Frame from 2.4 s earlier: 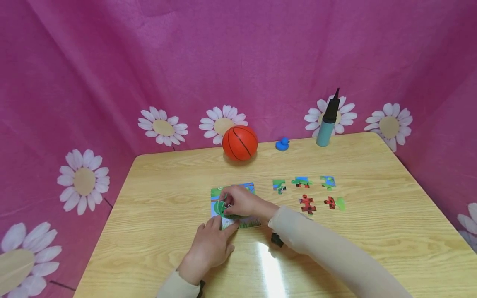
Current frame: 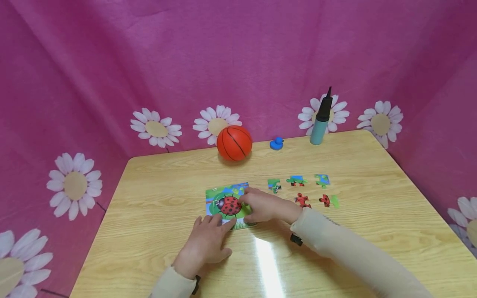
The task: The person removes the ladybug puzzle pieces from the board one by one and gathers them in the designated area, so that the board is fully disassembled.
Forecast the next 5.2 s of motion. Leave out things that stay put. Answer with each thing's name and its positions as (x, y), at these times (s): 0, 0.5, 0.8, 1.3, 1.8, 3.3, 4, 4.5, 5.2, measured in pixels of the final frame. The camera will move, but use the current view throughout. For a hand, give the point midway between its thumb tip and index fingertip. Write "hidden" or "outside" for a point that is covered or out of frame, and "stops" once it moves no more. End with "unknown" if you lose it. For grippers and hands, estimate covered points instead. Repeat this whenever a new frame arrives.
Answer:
light green and white corner puzzle piece: (247, 217) (246, 216) (246, 213) (268, 211) (312, 220) (337, 228) stops
left hand: (237, 232) (234, 228) (235, 228) (234, 228) (234, 229) (234, 228) (230, 220) (222, 207) (219, 204)
right hand: (244, 211) (244, 212) (245, 210) (269, 207) (310, 214) (320, 212) (257, 203) (234, 215) (237, 217)

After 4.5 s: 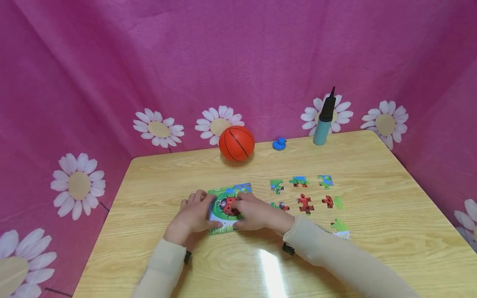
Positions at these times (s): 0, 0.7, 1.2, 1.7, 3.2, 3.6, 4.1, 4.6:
green and white edge puzzle piece with ladybug legs: (232, 222) (232, 219) (267, 220) (307, 233) stops
right hand: (236, 216) (239, 217) (272, 215) (308, 227) (279, 205) (247, 204) (226, 211) (218, 214)

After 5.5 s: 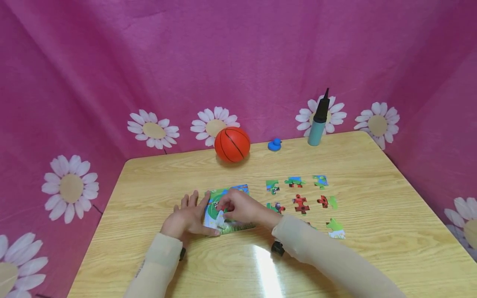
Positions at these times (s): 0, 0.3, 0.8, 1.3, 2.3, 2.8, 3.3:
green and pale blue corner puzzle piece: (220, 219) (222, 218) (224, 220) (250, 212) (280, 234) stops
right hand: (225, 211) (226, 211) (228, 215) (252, 206) (276, 229) stops

